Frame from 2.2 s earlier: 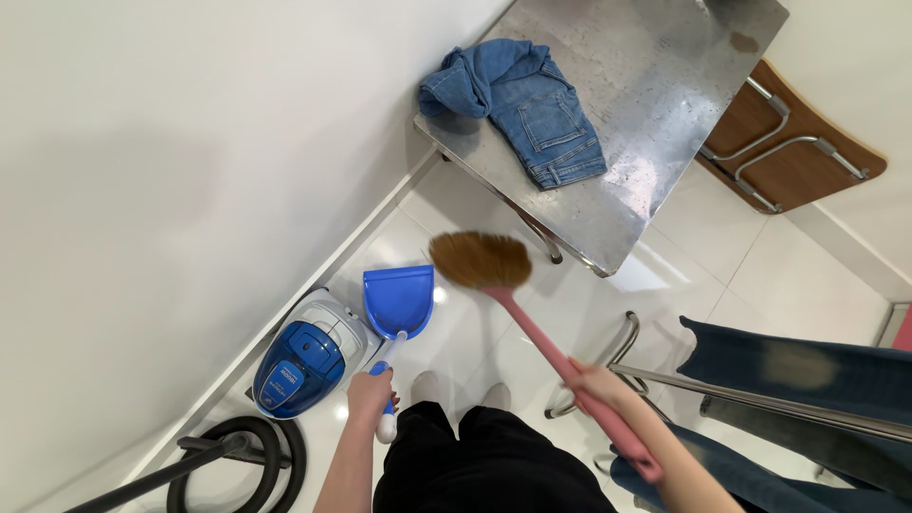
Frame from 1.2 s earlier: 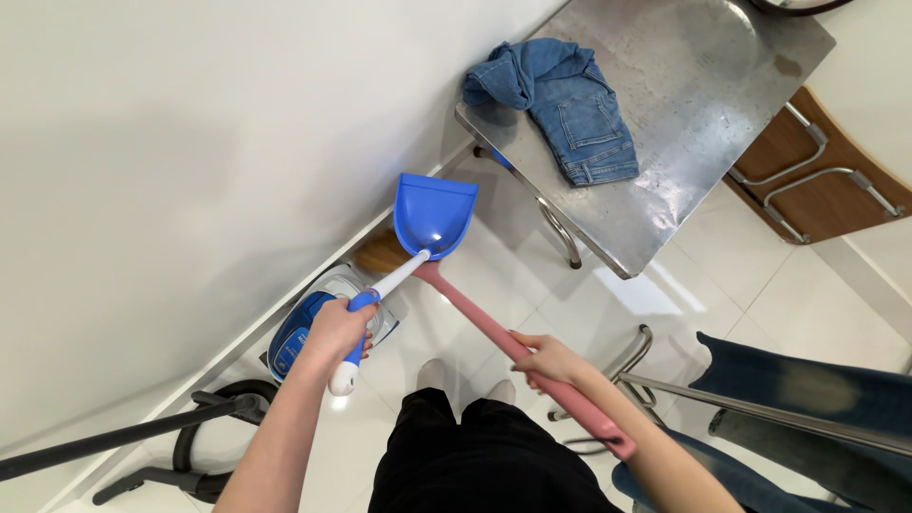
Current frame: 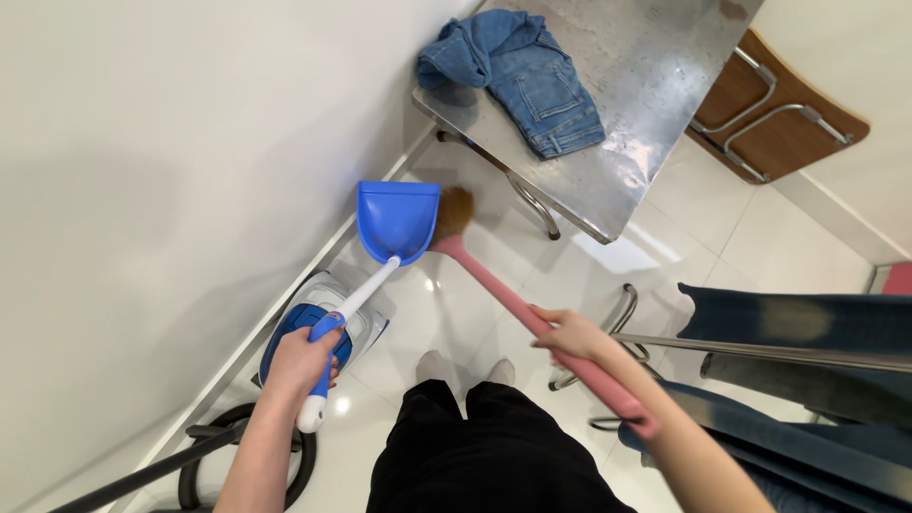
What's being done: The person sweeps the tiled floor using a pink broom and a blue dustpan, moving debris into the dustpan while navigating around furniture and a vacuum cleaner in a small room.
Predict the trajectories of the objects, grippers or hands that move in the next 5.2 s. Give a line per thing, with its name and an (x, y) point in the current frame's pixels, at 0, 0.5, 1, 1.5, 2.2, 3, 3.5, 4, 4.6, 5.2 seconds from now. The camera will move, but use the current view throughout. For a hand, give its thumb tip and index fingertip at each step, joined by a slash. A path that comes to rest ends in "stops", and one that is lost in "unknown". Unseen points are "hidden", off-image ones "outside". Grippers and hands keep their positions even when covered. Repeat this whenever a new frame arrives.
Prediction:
pink broom with brown bristles: (470, 265) (527, 311) (551, 267) (509, 201) (561, 317) (547, 287) (563, 431) (585, 391) (533, 450) (558, 420)
blue long-handled dustpan: (396, 235) (415, 238) (429, 245) (426, 250) (445, 248) (449, 274) (459, 331) (447, 389) (438, 392) (426, 388)
left hand: (342, 334)/(332, 342) (365, 324)/(352, 331) (380, 323)/(375, 338) (378, 329)/(372, 349) (385, 314)/(377, 327) (393, 338)/(387, 349) (405, 403)/(392, 408) (389, 467)/(376, 469) (378, 460)/(368, 460) (364, 457)/(355, 464)
right hand: (534, 343)/(531, 311) (575, 379)/(578, 355) (628, 347)/(602, 327) (533, 260)/(540, 242) (617, 402)/(616, 382) (570, 355)/(576, 338) outside/(611, 512) (612, 481)/(619, 444) outside outside/(602, 497)

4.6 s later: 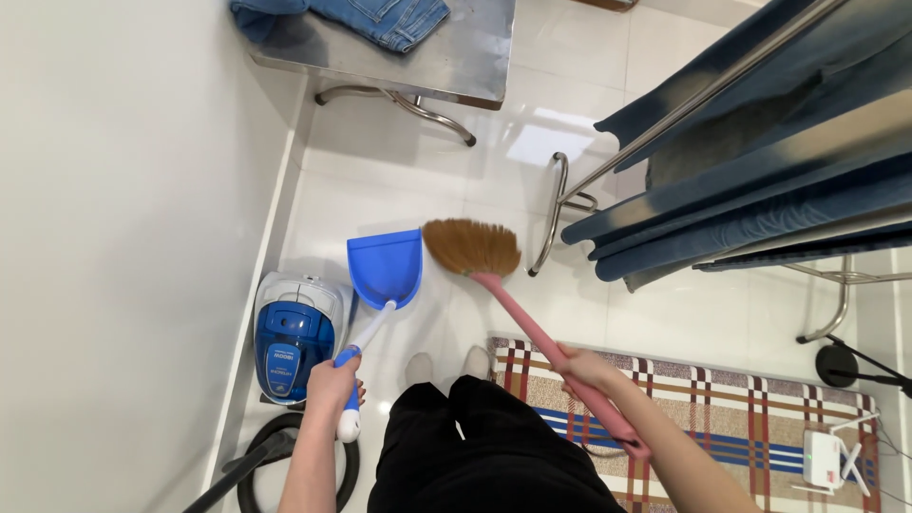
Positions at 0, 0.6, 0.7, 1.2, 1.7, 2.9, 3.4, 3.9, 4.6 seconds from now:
pink broom with brown bristles: (503, 296) (500, 249) (490, 222) (486, 260) (513, 335) (513, 337) (607, 356) (684, 373) (824, 431)
blue long-handled dustpan: (386, 279) (372, 279) (371, 282) (376, 286) (387, 267) (415, 263) (467, 282) (529, 305) (676, 369)
left hand: (358, 357)/(353, 364) (344, 359)/(341, 371) (344, 363)/(342, 374) (349, 366)/(346, 377) (356, 342)/(354, 353) (372, 322)/(365, 332) (415, 328)/(406, 337) (474, 343)/(462, 352) (623, 399)/(604, 407)
right hand: (557, 369)/(555, 339) (567, 323)/(565, 292) (546, 288)/(540, 266) (523, 297)/(521, 315) (576, 425)/(576, 386) (563, 433)/(565, 393) (644, 482)/(651, 439) (701, 495)/(709, 458) outside/(834, 496)

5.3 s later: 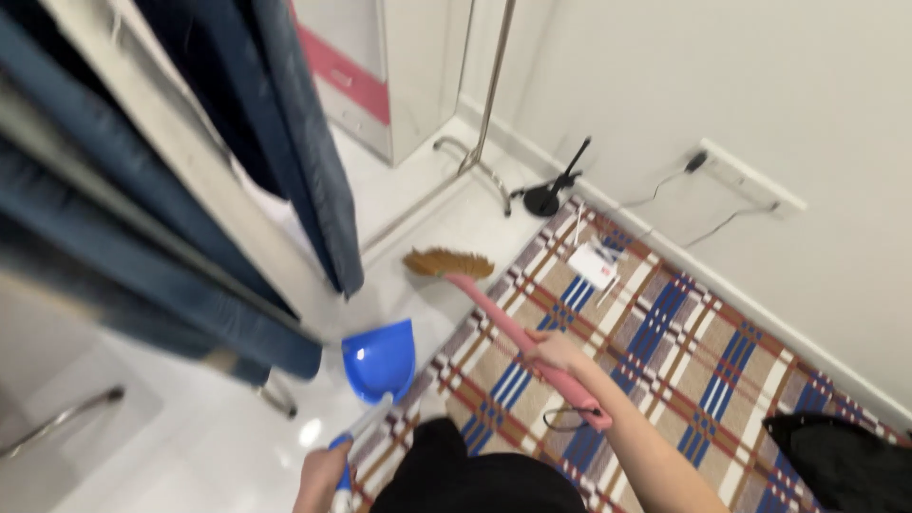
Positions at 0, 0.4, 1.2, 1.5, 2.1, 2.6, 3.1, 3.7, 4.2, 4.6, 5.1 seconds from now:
pink broom with brown bristles: (476, 295) (497, 232) (514, 145) (510, 165) (504, 179) (454, 240) (497, 182) (513, 201) (450, 257) (459, 224) (460, 214)
blue long-handled dustpan: (382, 370) (412, 306) (451, 232) (451, 233) (440, 247) (416, 274) (411, 275) (418, 266) (393, 306) (380, 320) (363, 348)
left hand: (349, 440)/(354, 468) (389, 357)/(391, 374) (460, 286)/(462, 301) (467, 286)/(467, 299) (459, 305)/(466, 318) (442, 332)/(449, 342) (432, 334)/(443, 345) (437, 324)/(443, 337) (420, 359)/(427, 371) (411, 375)/(420, 385) (395, 402)/(407, 413)
right hand: (523, 360)/(520, 332) (541, 285)/(539, 262) (544, 171)/(540, 162) (541, 191)/(537, 185) (551, 219)/(539, 209) (528, 255)/(500, 244) (594, 198)/(561, 187) (554, 229)/(543, 222) (514, 264)/(488, 260) (547, 213)/(519, 212) (510, 237)/(498, 222)

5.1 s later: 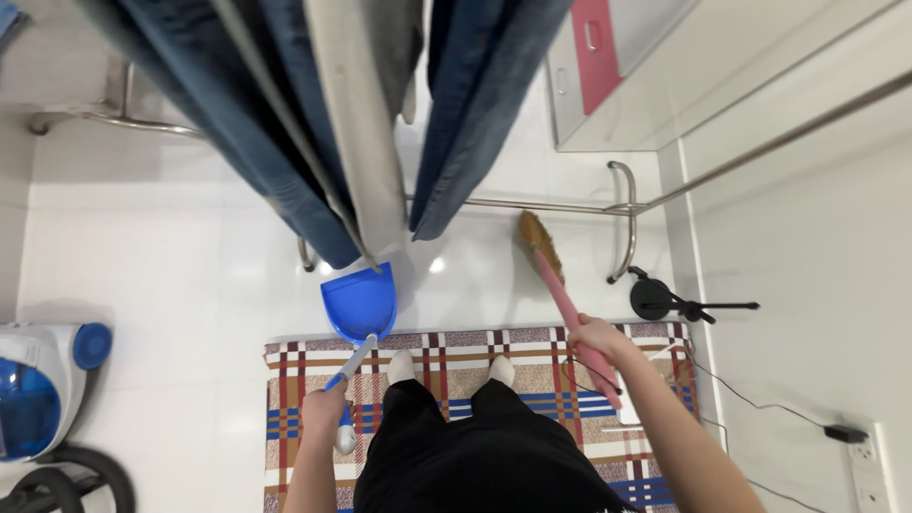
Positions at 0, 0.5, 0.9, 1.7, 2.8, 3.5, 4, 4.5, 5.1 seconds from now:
pink broom with brown bristles: (550, 279) (380, 306) (364, 306) (406, 308) (91, 452) outside outside outside outside
blue long-handled dustpan: (362, 312) (282, 327) (235, 343) (241, 351) outside outside outside outside outside
left hand: (343, 381)/(344, 399) (267, 401)/(269, 413) (232, 416)/(239, 428) (255, 419)/(257, 438) outside outside outside outside outside
right hand: (571, 348)/(577, 318) (417, 372)/(416, 335) (429, 357)/(421, 331) (456, 362)/(455, 326) (118, 478)/(122, 476) (19, 481)/(46, 442) (13, 366)/(28, 331) (32, 346)/(54, 315) (44, 486)/(55, 443)

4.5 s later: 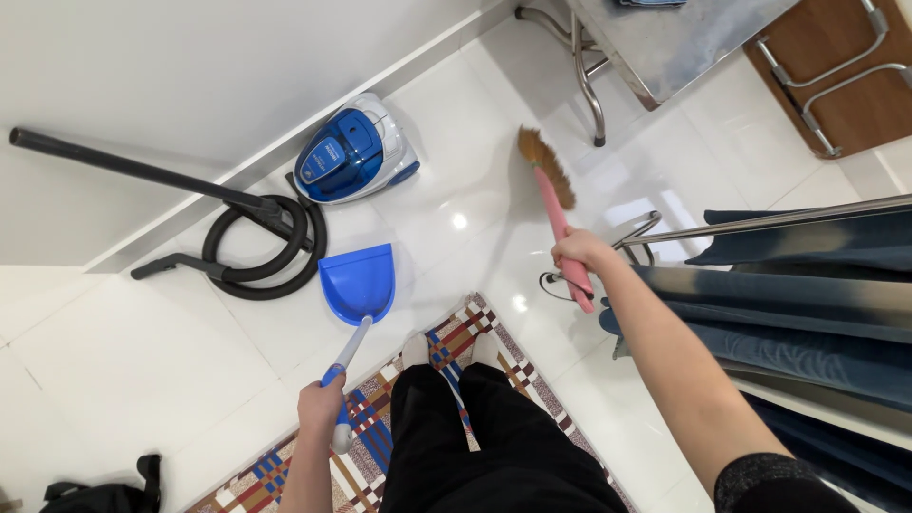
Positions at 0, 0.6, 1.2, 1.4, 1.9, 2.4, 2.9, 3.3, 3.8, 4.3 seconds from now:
pink broom with brown bristles: (551, 201) (447, 290) (491, 180) (467, 146) (414, 148) (477, 251) (459, 229) (415, 279) (417, 330) (474, 272)
blue long-handled dustpan: (359, 294) (330, 308) (325, 304) (328, 305) (331, 299) (335, 299) (318, 317) (312, 337) (310, 356) (293, 370)
left hand: (342, 375)/(340, 388) (314, 379)/(312, 392) (310, 370)/(310, 383) (313, 376)/(311, 390) (316, 382)/(317, 398) (317, 382)/(317, 395) (305, 393)/(306, 402) (300, 407)/(298, 417) (300, 423)/(293, 435) (265, 448)/(261, 463)
right hand: (558, 260)/(560, 237) (511, 368)/(501, 324) (534, 244)/(536, 210) (489, 200)/(494, 173) (456, 201)/(449, 185) (552, 322)/(530, 293) (524, 321)/(512, 280) (456, 357)/(453, 310) (514, 409)/(495, 367) (530, 360)/(528, 313)

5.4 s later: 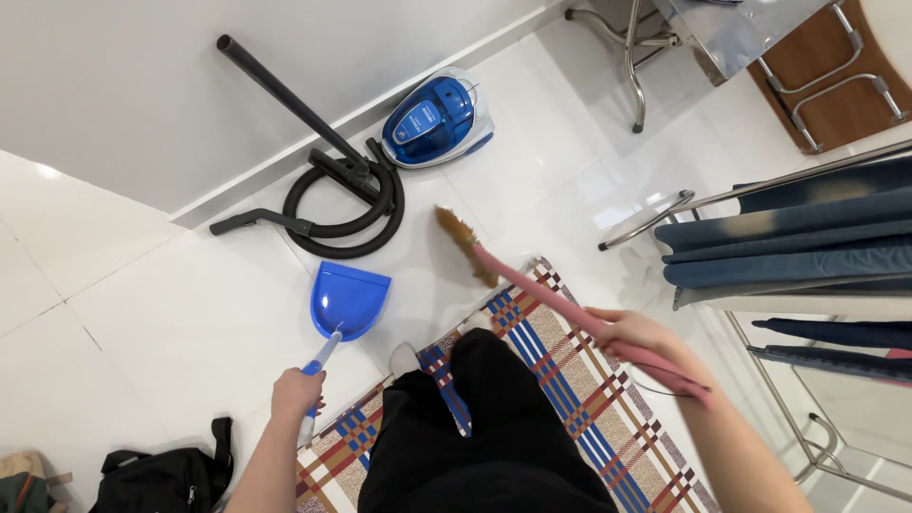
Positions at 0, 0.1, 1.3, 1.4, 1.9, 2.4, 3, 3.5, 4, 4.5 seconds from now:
pink broom with brown bristles: (507, 274) (517, 271) (489, 232) (462, 249) (352, 311) (414, 265) (403, 304) (325, 341) (190, 371) (196, 373)
blue long-handled dustpan: (346, 308) (342, 312) (324, 262) (309, 265) (255, 273) (254, 283) (213, 302) (169, 306) (104, 291) (80, 291)
left hand: (324, 376)/(312, 385) (316, 377)/(310, 387) (274, 314)/(267, 326) (255, 318)/(249, 329) (192, 319)/(189, 328) (186, 329)/(184, 336) (147, 354)/(142, 366) (95, 345)/(92, 357) (25, 325)/(19, 329) outside
right hand: (597, 345)/(585, 312) (612, 347)/(597, 309) (491, 312)/(503, 282) (465, 327)/(476, 301) (369, 421)/(390, 374) (415, 365)/(438, 323) (383, 391)/(412, 347) (300, 451)/(334, 399) (134, 505)/(205, 448) (152, 455)/(182, 443)

